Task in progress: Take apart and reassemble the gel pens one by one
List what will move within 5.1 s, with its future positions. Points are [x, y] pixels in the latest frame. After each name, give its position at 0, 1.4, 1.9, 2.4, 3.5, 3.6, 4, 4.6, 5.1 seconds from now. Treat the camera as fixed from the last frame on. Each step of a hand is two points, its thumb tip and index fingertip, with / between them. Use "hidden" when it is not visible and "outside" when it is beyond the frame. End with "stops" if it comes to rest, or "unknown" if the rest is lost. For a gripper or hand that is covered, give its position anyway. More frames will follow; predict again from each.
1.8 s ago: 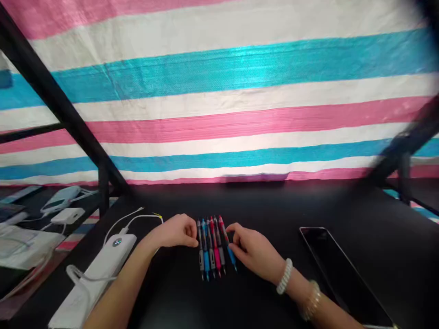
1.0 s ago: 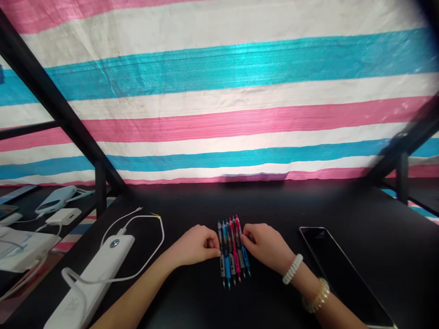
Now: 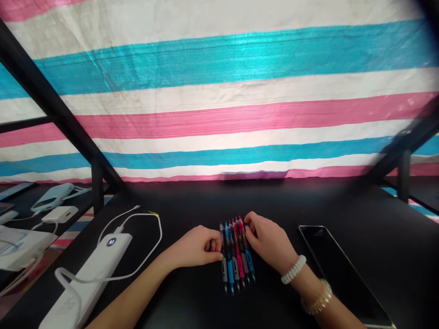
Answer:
gray gel pen: [224, 256] [224, 260] [224, 260] [224, 260] [224, 260] [224, 260] [223, 259] [222, 242] [224, 223]
left hand: [223, 260]/[218, 257] [226, 246]/[224, 246] [227, 246]/[225, 245] [226, 245]/[225, 246] [214, 240]/[222, 237] [215, 248]/[224, 247] [218, 253]/[226, 255] [219, 236]/[223, 241] [218, 225]/[219, 219]
right hand: [250, 227]/[247, 227] [239, 226]/[241, 217] [242, 225]/[239, 214] [244, 228]/[239, 213] [269, 212]/[264, 209] [270, 212]/[265, 209] [270, 212]/[267, 207] [248, 213]/[247, 225] [240, 216]/[248, 235]

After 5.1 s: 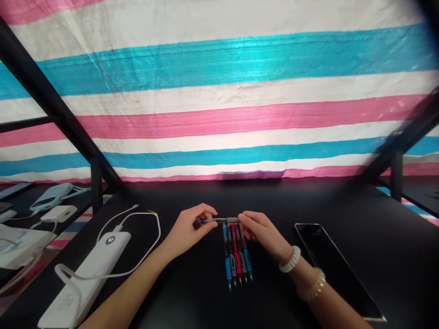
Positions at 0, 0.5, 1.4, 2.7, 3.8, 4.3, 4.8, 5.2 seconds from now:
gray gel pen: [221, 220] [221, 216] [220, 214] [218, 211] [219, 212] [220, 215] [221, 212] [221, 210]
left hand: [215, 223]/[216, 217] [214, 213]/[212, 215] [213, 213]/[212, 213] [210, 214]/[209, 210] [210, 215]/[210, 211] [211, 216]/[210, 211] [209, 214]/[208, 211] [204, 211]/[204, 214]
right hand: [236, 214]/[244, 232] [238, 212]/[240, 227] [242, 206]/[247, 228] [243, 208]/[243, 220] [242, 210]/[244, 219] [240, 210]/[238, 221] [249, 209]/[251, 213] [254, 206]/[257, 212]

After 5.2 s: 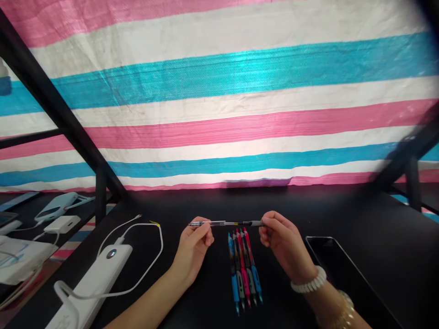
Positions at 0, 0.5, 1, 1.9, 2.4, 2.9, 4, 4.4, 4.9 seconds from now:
gray gel pen: [227, 223] [226, 223] [226, 224] [224, 230] [221, 227] stops
left hand: [210, 223]/[210, 226] [208, 222]/[208, 226] [208, 221]/[207, 227] [216, 229]/[212, 231] [213, 225]/[208, 228] [212, 224]/[207, 229] [211, 223]/[206, 227] stops
right hand: [262, 218]/[266, 224] [262, 218]/[267, 226] [262, 217]/[266, 225] [250, 228]/[248, 242] [244, 230]/[243, 226] [242, 233]/[243, 234] [243, 235]/[241, 234] [242, 235]/[240, 237] [239, 240]/[244, 252]

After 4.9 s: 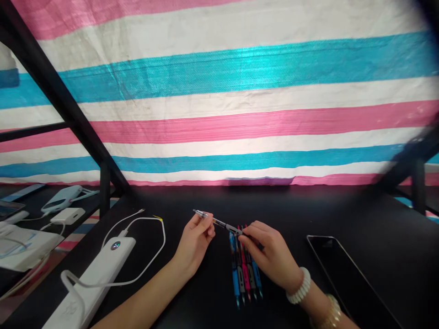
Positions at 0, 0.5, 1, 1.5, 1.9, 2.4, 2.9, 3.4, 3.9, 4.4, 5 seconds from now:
gray gel pen: [222, 224] [221, 224] [212, 231] [212, 245] [210, 245] [209, 247] [208, 251] [193, 246] [192, 258] [193, 277] [193, 277]
left hand: [213, 215]/[211, 217] [212, 215]/[211, 213] [210, 213]/[203, 196] [216, 222]/[212, 209] [216, 222]/[212, 209] [216, 226]/[211, 209] [215, 228]/[209, 212] [202, 226]/[198, 209] [199, 237]/[200, 224] [206, 231]/[205, 220] [236, 263]/[236, 267]
right hand: [241, 236]/[245, 248] [240, 240]/[248, 254] [246, 231]/[255, 250] [244, 234]/[254, 253] [243, 235]/[254, 253] [243, 236]/[252, 254] [243, 236]/[253, 254] [242, 239]/[253, 255] [241, 240]/[249, 256] [245, 235]/[247, 249] [249, 230]/[251, 247]

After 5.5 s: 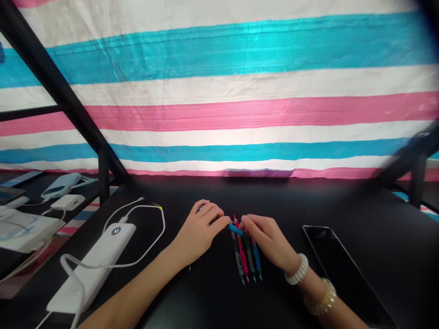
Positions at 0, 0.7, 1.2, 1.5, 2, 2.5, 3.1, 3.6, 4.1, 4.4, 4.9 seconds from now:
blue gel pen: [228, 226] [226, 221] [226, 212] stops
left hand: [219, 221]/[229, 224] [225, 223]/[221, 224] [220, 212]/[216, 210] [221, 211]/[217, 213] [219, 211]/[215, 211] [219, 213]/[216, 210] [219, 212]/[216, 209] [216, 213]/[216, 208] [216, 213]/[216, 209] [216, 212]/[215, 209] [212, 210]/[211, 209]
right hand: [242, 217]/[244, 236] [242, 219]/[243, 233] [246, 214]/[246, 216] [248, 215]/[246, 209] [246, 212]/[247, 216] [251, 207]/[247, 211] [249, 210]/[248, 219] [247, 216]/[247, 216] [248, 210]/[253, 225] [249, 209]/[252, 221] [256, 213]/[259, 215]

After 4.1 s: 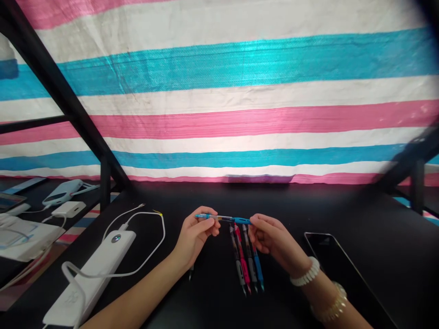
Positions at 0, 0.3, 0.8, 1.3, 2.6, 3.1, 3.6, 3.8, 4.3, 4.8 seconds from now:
left hand: [216, 220]/[216, 216] [216, 219]/[215, 216] [212, 217]/[212, 216] [206, 215]/[207, 215] [208, 216]/[208, 217] [212, 217]/[210, 219] [215, 220]/[212, 220] [212, 217]/[209, 219] stops
right hand: [248, 217]/[253, 232] [250, 216]/[253, 229] [256, 220]/[260, 222] [263, 218]/[266, 219] [264, 218]/[267, 219] [244, 224]/[248, 221] [248, 220]/[250, 236] [241, 228]/[242, 215] [241, 227]/[241, 216] [243, 226]/[243, 226]

